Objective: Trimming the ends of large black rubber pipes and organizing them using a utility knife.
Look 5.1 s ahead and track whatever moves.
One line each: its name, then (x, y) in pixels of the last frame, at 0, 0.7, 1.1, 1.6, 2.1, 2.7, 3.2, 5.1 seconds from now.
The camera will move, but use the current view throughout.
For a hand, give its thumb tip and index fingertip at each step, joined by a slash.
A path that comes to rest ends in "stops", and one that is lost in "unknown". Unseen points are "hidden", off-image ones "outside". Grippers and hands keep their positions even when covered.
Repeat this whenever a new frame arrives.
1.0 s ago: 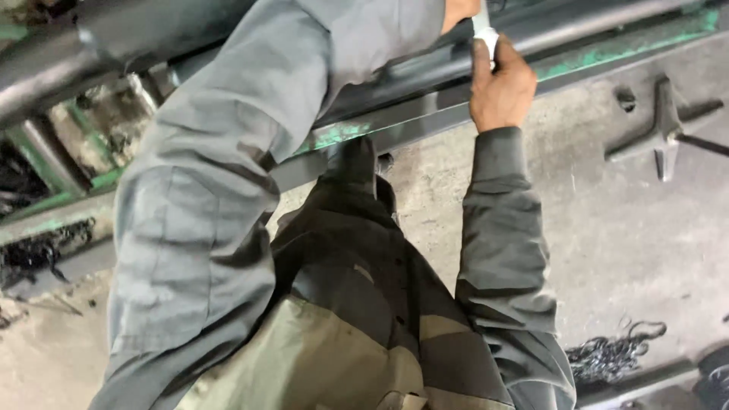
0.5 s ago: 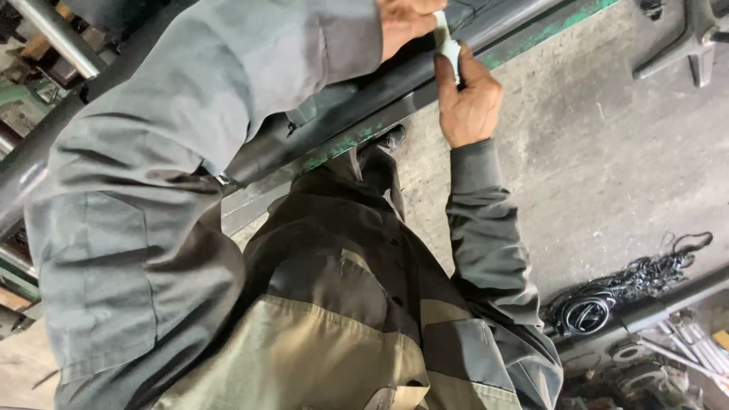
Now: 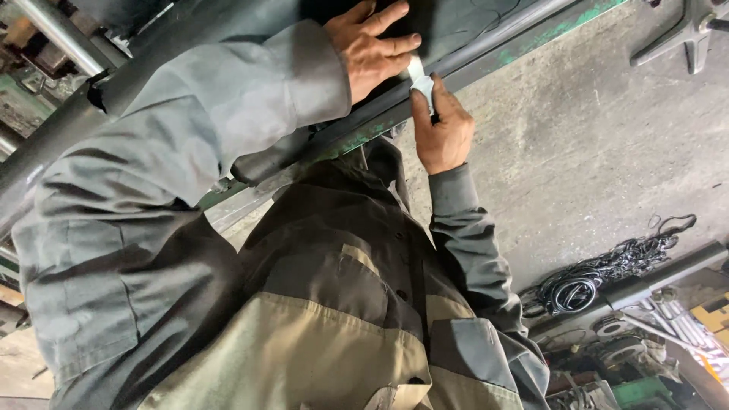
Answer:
white utility knife: (421, 82) (304, 171) (421, 177) (402, 257) (426, 223) (413, 221) (430, 225) (425, 212)
left hand: (388, 66)/(406, 57) (292, 142)/(310, 120) (479, 64)/outside (501, 23)/(500, 17) outside (421, 175)/(428, 151) (492, 16)/outside (582, 72)/(631, 54)
right hand: (416, 92)/(436, 72) (327, 186)/(329, 165) (423, 190)/(433, 171) (400, 258)/(393, 259) (422, 227)/(418, 227) (412, 225)/(406, 228) (428, 230)/(419, 230) (429, 215)/(416, 211)

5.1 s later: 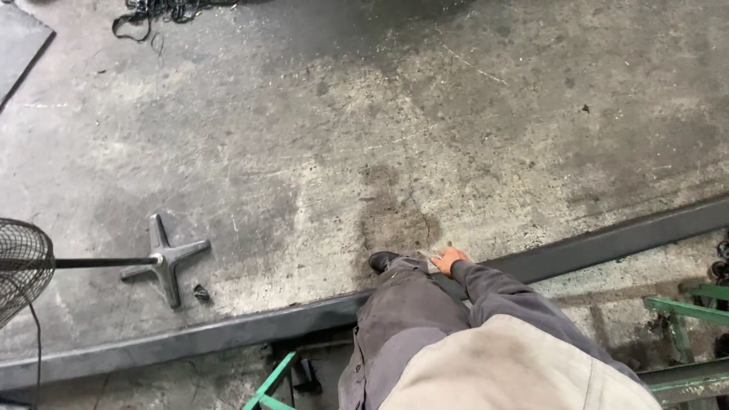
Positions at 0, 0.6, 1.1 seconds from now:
white utility knife: (432, 256) (448, 260) (455, 257)
left hand: (304, 382)/(273, 387) (315, 330)/(293, 321) (354, 325)/(334, 311)
right hand: (429, 256)/(438, 257) (447, 257)/(453, 259) (454, 256)/(461, 260)

